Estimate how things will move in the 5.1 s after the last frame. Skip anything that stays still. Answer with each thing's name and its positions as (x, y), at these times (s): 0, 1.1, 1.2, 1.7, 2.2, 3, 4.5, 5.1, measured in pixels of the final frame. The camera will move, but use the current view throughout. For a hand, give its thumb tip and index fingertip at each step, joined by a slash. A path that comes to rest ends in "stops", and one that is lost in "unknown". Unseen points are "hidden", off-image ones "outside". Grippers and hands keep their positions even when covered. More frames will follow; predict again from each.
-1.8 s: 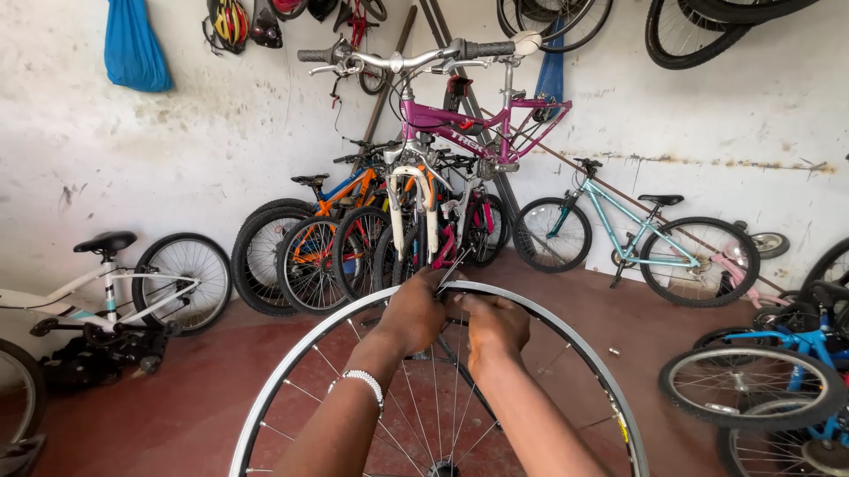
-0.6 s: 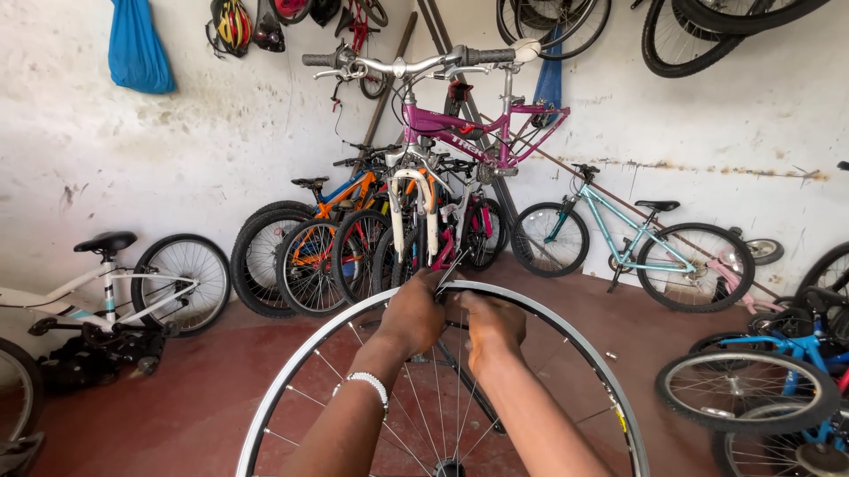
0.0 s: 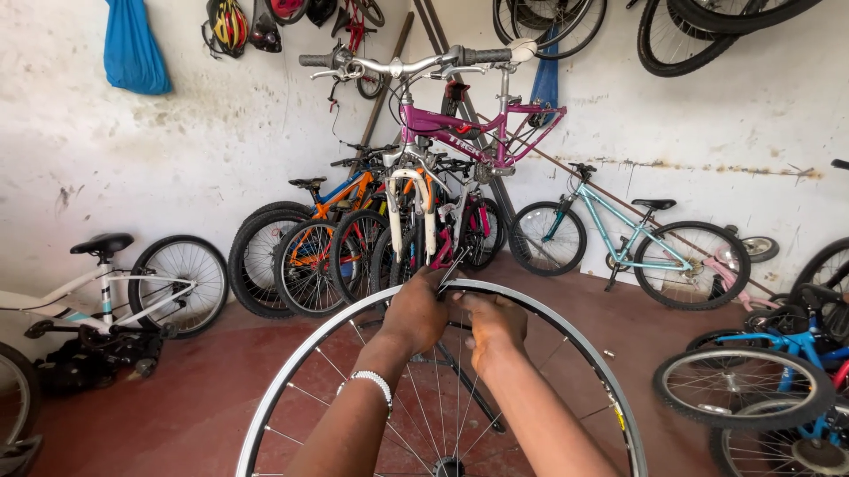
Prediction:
silver-rimmed bicycle wheel without tire: (447, 466) (443, 433) (444, 430) (440, 430) (442, 430) (440, 447) (446, 416) (455, 424)
bunch of loose metal spokes: (447, 276) (446, 283) (446, 284) (436, 282) (430, 282) (408, 264) (406, 422) (420, 439)
single metal spoke: hidden hidden hidden (490, 267) (493, 256) (495, 390) (473, 439) (472, 472)
left hand: (449, 297)/(454, 278) (434, 313)/(445, 276) (442, 312)/(444, 273) (447, 285)/(440, 275) (444, 287)/(452, 271) (421, 274)/(417, 258) (432, 409)/(429, 412) (445, 406)/(448, 425)
right hand: (456, 297)/(469, 302) (460, 283)/(460, 288) (483, 270)/(487, 280) (525, 258)/(502, 269) (473, 266)/(463, 287) (494, 372)/(491, 393) (462, 397)/(450, 404) (466, 455)/(455, 416)

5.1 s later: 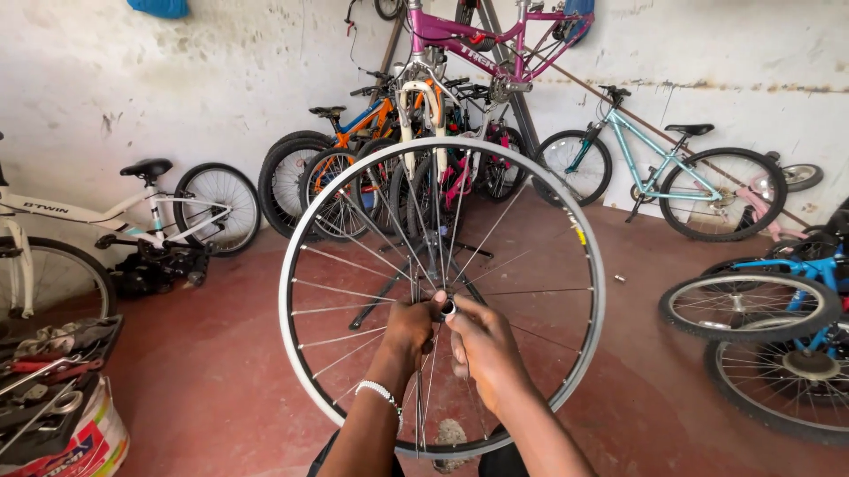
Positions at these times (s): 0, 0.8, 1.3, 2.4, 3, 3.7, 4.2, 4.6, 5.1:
single metal spoke: (458, 338) (454, 339) (452, 341) (448, 331) (446, 317) (447, 324) (447, 322) (444, 325) (439, 298)
left hand: (440, 293)/(442, 308) (433, 293)/(434, 309) (433, 294)/(436, 308) (437, 299)/(436, 318) (438, 303)/(441, 317) (438, 302)/(438, 319) (438, 300)/(440, 315) (436, 302)/(439, 316) (435, 311)/(439, 331)
right hand: (452, 322)/(447, 298) (458, 339)/(452, 320) (457, 338)/(450, 318) (450, 315)/(448, 335) (454, 296)/(447, 312) (450, 318)/(448, 328) (458, 313)/(448, 321) (451, 327)/(438, 322) (442, 295)/(435, 310)

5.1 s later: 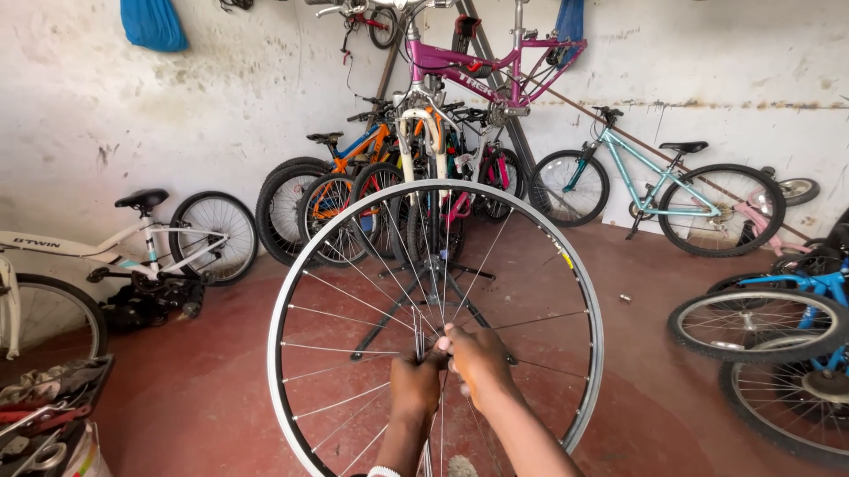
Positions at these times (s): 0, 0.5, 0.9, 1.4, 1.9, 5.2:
single metal spoke: (447, 331) (446, 313) (442, 309) (444, 313) (443, 299) (465, 275)
left hand: (444, 344)/(448, 365) (445, 345)/(446, 353) (444, 351)/(445, 342) stops
right hand: (451, 328)/(444, 343) (451, 316)/(478, 330) (444, 319)/(460, 331) (451, 324)/(451, 327) (449, 317)/(451, 327) (465, 241)/(468, 234)

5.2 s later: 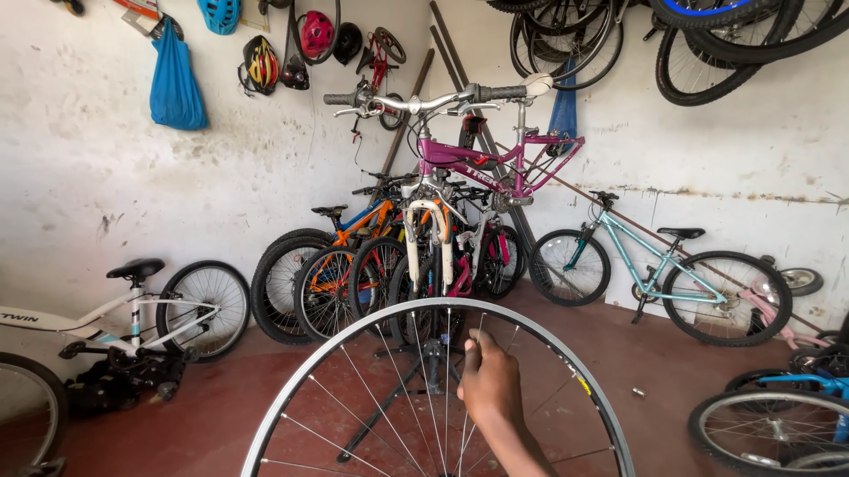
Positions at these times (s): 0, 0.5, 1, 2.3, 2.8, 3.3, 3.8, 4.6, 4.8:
silver-rimmed bicycle wheel without tire: hidden hidden (436, 469) outside outside outside (431, 471) outside outside
bunch of loose metal spokes: hidden hidden (340, 427) (443, 321) (445, 325) (442, 335) (449, 334) (458, 346) (463, 351)
single metal spoke: (471, 384) (478, 395) (477, 393) (481, 395) (477, 402) (478, 406) (484, 405) (514, 417) (520, 421)
right hand: (472, 346)/(474, 334) (494, 329)/(521, 295) (488, 326)/(500, 296) (528, 329)/(509, 320) (512, 410)/(496, 401) (519, 376)/(503, 364) (505, 316)/(501, 314) (501, 319)/(494, 312) (502, 322)/(493, 315)

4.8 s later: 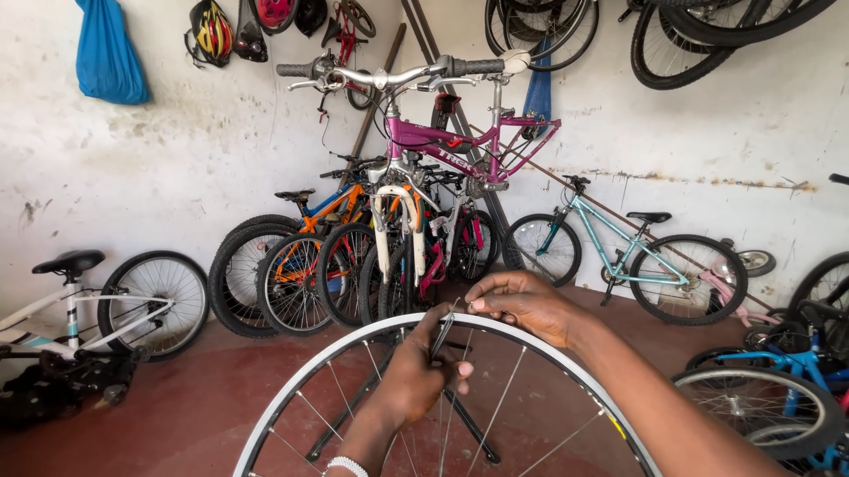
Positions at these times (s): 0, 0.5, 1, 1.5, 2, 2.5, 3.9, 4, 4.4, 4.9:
silver-rimmed bicycle wheel without tire: (447, 472) (436, 469) (442, 476) outside outside (423, 473) outside stops
bunch of loose metal spokes: (439, 339) (431, 336) (444, 338) (446, 339) (435, 334) (434, 333) (439, 341) (438, 340) (439, 339) (428, 324)
single metal spoke: (496, 408) (488, 402) (495, 409) (496, 410) (483, 406) (474, 395) (465, 408) (464, 408) (466, 407) (469, 402)
left hand: (465, 370)/(451, 306) (459, 364)/(441, 300) (465, 372)/(452, 305) (470, 372)/(454, 303) (453, 366)/(441, 297) (450, 356)/(417, 328) (454, 349)/(461, 333) (454, 349)/(461, 330) (453, 351)/(458, 330) (455, 335)/(458, 337)
right hand: (479, 309)/(469, 301) (485, 320)/(475, 310) (497, 324)/(485, 317) (499, 322)/(494, 317) (499, 315)/(479, 316) (465, 314)/(464, 312) (464, 329)/(463, 317) (467, 329)/(464, 315) (468, 331)/(465, 318) (470, 318)/(467, 317)

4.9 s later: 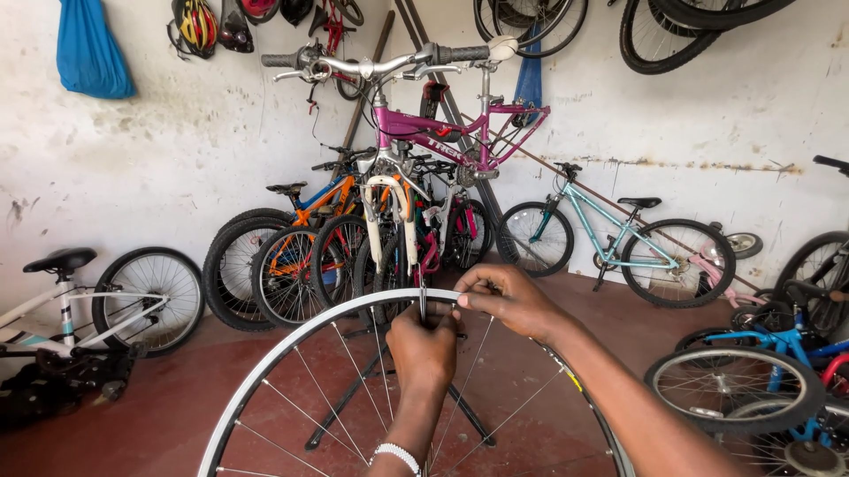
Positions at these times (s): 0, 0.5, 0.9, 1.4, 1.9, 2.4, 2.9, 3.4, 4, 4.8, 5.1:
bunch of loose metal spokes: (423, 310) (420, 308) (420, 305) (411, 294) (403, 256) (416, 271) (412, 281) (378, 340) (377, 349) (337, 399) (334, 403)
left hand: (450, 320)/(452, 322) (446, 317)/(454, 319) (449, 315)/(443, 324) (422, 284)/(433, 313) (406, 261)/(414, 267) (411, 290)/(437, 285) (414, 287)/(423, 275) (428, 330)/(421, 329) (432, 332)/(428, 329) (427, 345)/(424, 342) (431, 346)/(426, 346)
right hand: (464, 303)/(461, 303) (455, 304)/(457, 302) (453, 279)/(453, 298) (458, 267)/(451, 286) (465, 262)/(458, 282) (504, 289)/(490, 307) (457, 302)/(445, 299) (453, 300)/(459, 305) (448, 297)/(465, 307) (461, 299)/(461, 305) (465, 301)/(458, 301)

